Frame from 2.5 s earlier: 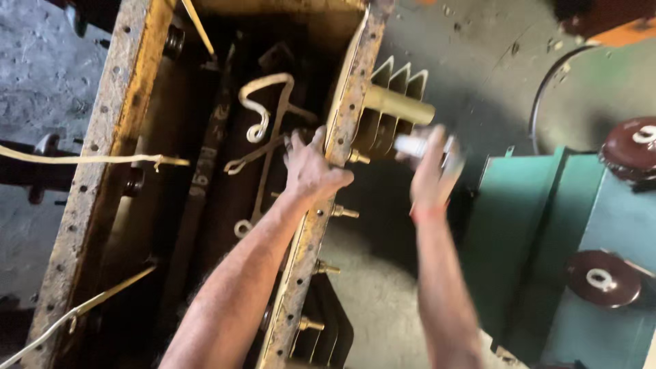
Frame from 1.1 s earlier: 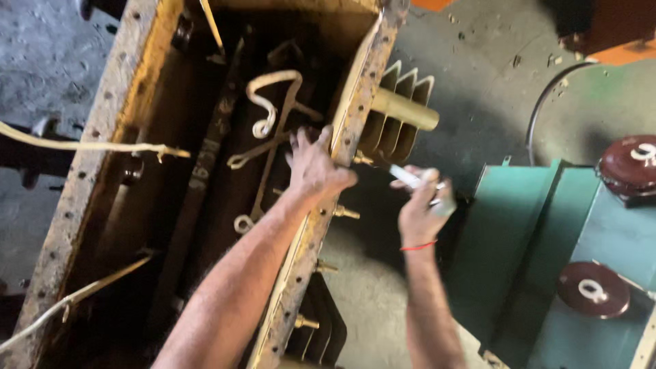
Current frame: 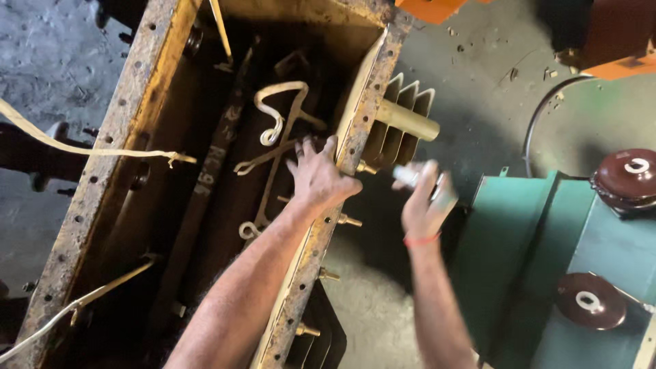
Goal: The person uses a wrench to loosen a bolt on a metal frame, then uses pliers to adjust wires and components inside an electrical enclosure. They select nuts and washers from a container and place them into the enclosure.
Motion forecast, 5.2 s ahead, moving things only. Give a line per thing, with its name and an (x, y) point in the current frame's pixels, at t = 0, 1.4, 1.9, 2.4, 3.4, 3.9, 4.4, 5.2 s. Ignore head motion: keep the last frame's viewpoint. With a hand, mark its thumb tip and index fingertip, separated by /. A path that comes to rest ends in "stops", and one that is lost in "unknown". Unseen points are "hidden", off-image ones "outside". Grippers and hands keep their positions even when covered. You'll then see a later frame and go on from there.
silver open-ended wrench: (408, 175) (365, 200) (375, 197) (384, 194) (417, 161) (363, 205) (366, 204) (369, 203)
left hand: (346, 189)/(330, 135) (352, 191)/(330, 139) (350, 199)/(329, 144) (350, 187)/(330, 135) (348, 192)/(326, 140) (348, 192)/(326, 140) (349, 210)/(327, 157) (351, 190)/(329, 140)
right hand: (432, 167)/(418, 169) (369, 208)/(370, 203) (402, 88)/(394, 106) (400, 198)/(392, 193) (449, 139)/(431, 151) (363, 216)/(365, 210) (405, 135)/(402, 137) (371, 222)/(374, 212)

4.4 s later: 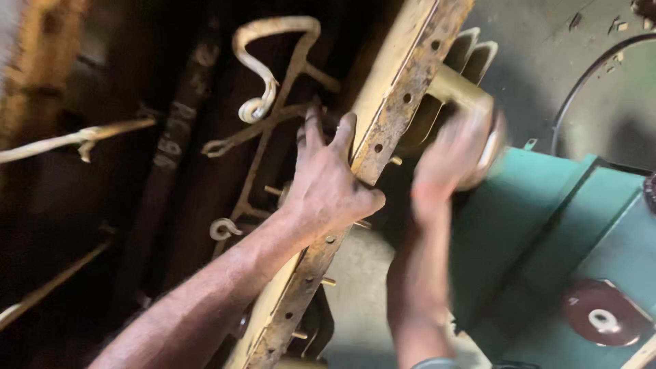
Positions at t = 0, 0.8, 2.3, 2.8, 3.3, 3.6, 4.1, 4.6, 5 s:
silver open-ended wrench: (389, 191) (394, 191) (540, 250) outside outside (472, 343) (460, 210) (373, 64) (394, 110)
red-handled pliers: hidden hidden outside outside (296, 362) (286, 362) (282, 368) outside (336, 318)
left hand: (366, 197)/(345, 117) (371, 167)/(351, 91) (391, 152)/(365, 73) (365, 271)/(339, 245) (288, 335)/(254, 328) (274, 329)/(238, 331) (243, 342)/(203, 364) outside (208, 346)/(226, 327)
right hand: (464, 102)/(455, 102) (392, 217)/(396, 201) outside/(635, 264) outside outside/(441, 368) (458, 353)/(449, 338) (455, 221)/(457, 201) (393, 108)/(381, 71) (385, 242)/(358, 188)

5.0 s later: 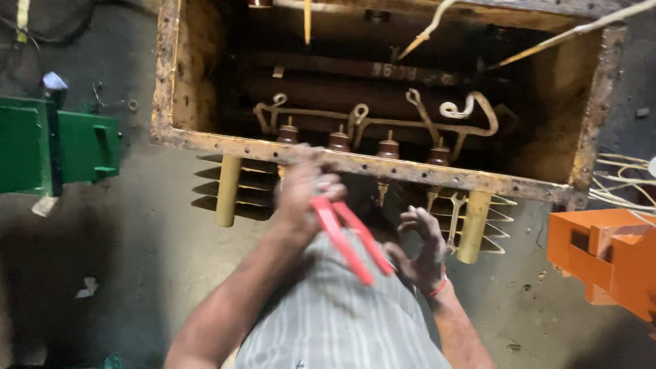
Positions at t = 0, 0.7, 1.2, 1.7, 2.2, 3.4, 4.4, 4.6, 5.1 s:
red-handled pliers: (336, 223) (382, 122) (360, 103) (296, 62) (276, 51) (256, 65) (315, 76) (315, 77) (304, 68)
taped wire lead with loop end: (278, 100) (285, 115) (301, 137) (287, 138) (283, 124) (292, 127) (297, 133) (295, 131) (298, 136)
left hand: (305, 150)/(316, 157) (287, 120)/(287, 120) (294, 150)/(300, 152) (275, 152)/(294, 137) (283, 136)/(291, 128) (289, 135)/(296, 139) (292, 145)/(308, 148) (290, 144)/(306, 149) (290, 152)/(306, 154)
right hand: (388, 239)/(422, 208) (444, 142)/(431, 125) (394, 113)/(387, 102) (321, 78)/(319, 49) (285, 71)/(291, 29) (258, 76)/(262, 54) (328, 98)/(364, 47) (330, 98)/(365, 48) (322, 85)/(333, 52)

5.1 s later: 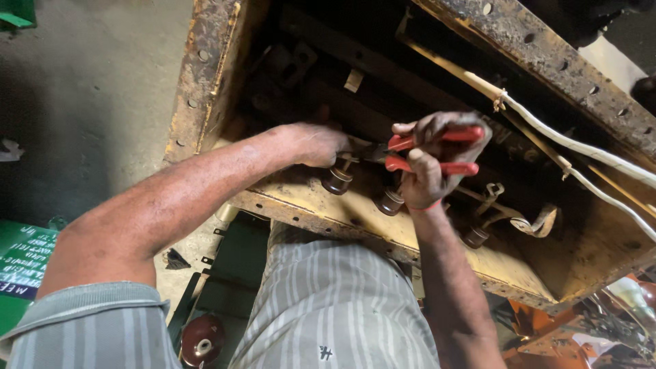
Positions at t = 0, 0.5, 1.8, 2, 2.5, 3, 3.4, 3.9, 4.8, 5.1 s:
red-handled pliers: (420, 152) (447, 146) (474, 170) (535, 230) (498, 227) (476, 170) (493, 218) (435, 156) (412, 133) (418, 128)
taped wire lead with loop end: (348, 156) (343, 164) (346, 166) (359, 165) (337, 162) stops
taped wire lead with loop end: (434, 185) (434, 185) (434, 185) (434, 185) (418, 180) (405, 180) (401, 191) (381, 187) (386, 189) (397, 191)
left hand: (327, 157)/(342, 157) (329, 163)/(337, 165) (329, 167)/(335, 170) (360, 162)/(354, 154) (413, 179)/(422, 173) (383, 187)/(394, 179) (395, 185)/(395, 165) (386, 196)/(364, 185) (393, 215)/(372, 181) (399, 211)/(379, 184)
right hand: (422, 159)/(462, 127) (438, 140)/(478, 105) (474, 169)/(504, 129) (528, 240)/(584, 192) (496, 247)/(556, 200) (471, 190)/(529, 139) (478, 228)/(548, 196) (437, 177)/(446, 124) (416, 151)/(419, 145) (424, 149)/(408, 127)

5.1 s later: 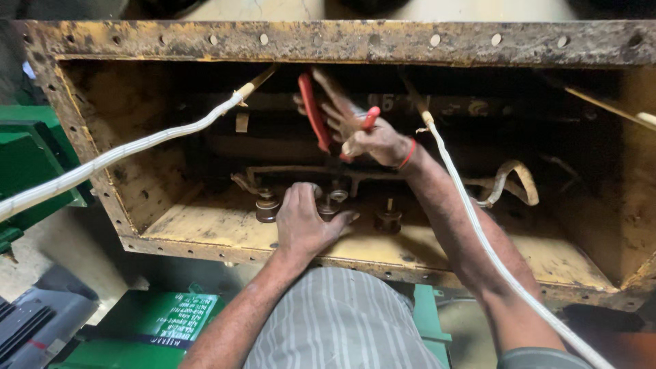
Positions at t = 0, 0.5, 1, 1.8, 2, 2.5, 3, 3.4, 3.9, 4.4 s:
red-handled pliers: (332, 127) (333, 132) (365, 156) (367, 166) (363, 168) (352, 147) (377, 200) (389, 177) (389, 163) (387, 165)
taped wire lead with loop end: (337, 195) (339, 200) (332, 199) (331, 199) (327, 206) (329, 200) (334, 195) (338, 192) (344, 187) (346, 190)
left hand: (353, 214)/(321, 193) (344, 206)/(332, 202) (329, 204)/(330, 195) (321, 202)/(330, 191) (320, 210)/(325, 202) (321, 204)/(329, 195) (323, 212)/(334, 207) (318, 194)/(344, 183) (350, 192)/(343, 188) (350, 191)/(340, 201)
right hand: (345, 144)/(325, 130) (344, 146)/(330, 139) (366, 170)/(360, 182) (355, 181)/(353, 180) (357, 184)/(349, 186) (337, 154)/(340, 167) (363, 200)/(394, 169) (381, 175)/(407, 152) (378, 170)/(418, 134) (377, 174)/(416, 128)

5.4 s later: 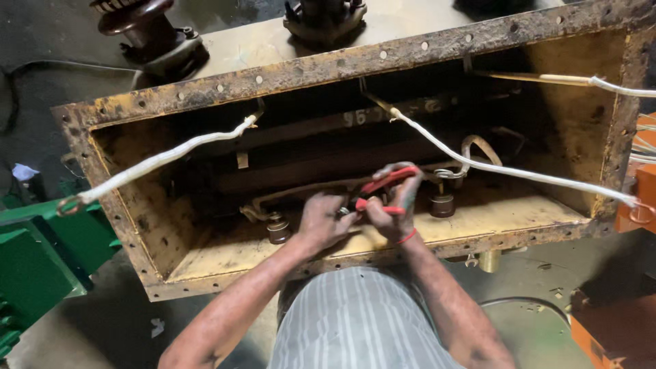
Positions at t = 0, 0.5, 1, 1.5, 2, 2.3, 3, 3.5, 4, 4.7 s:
red-handled pliers: (377, 195) (384, 167) (380, 173) (377, 192) (391, 183) (391, 187) (400, 193) (416, 190) (415, 198) (366, 166)
taped wire lead with loop end: (343, 210) (349, 187) (347, 189) (349, 203) (348, 194) (343, 195) (348, 194) (355, 192) (327, 195) (327, 194)
left hand: (361, 218)/(349, 209) (366, 180)/(349, 175) (355, 196)/(345, 197) (354, 211)/(340, 214) (358, 202)/(348, 199) (363, 170)/(337, 175) (352, 193)/(339, 187) (361, 199)/(355, 195) (333, 210)/(328, 207) (331, 215)/(342, 204)
right hand: (376, 195)/(394, 164) (375, 150)/(406, 131) (365, 170)/(416, 121) (364, 195)/(385, 156) (386, 179)/(415, 156) (385, 190)/(423, 155) (397, 217)/(441, 154) (412, 213)/(460, 154) (410, 216)/(445, 165) (364, 186)/(388, 130)

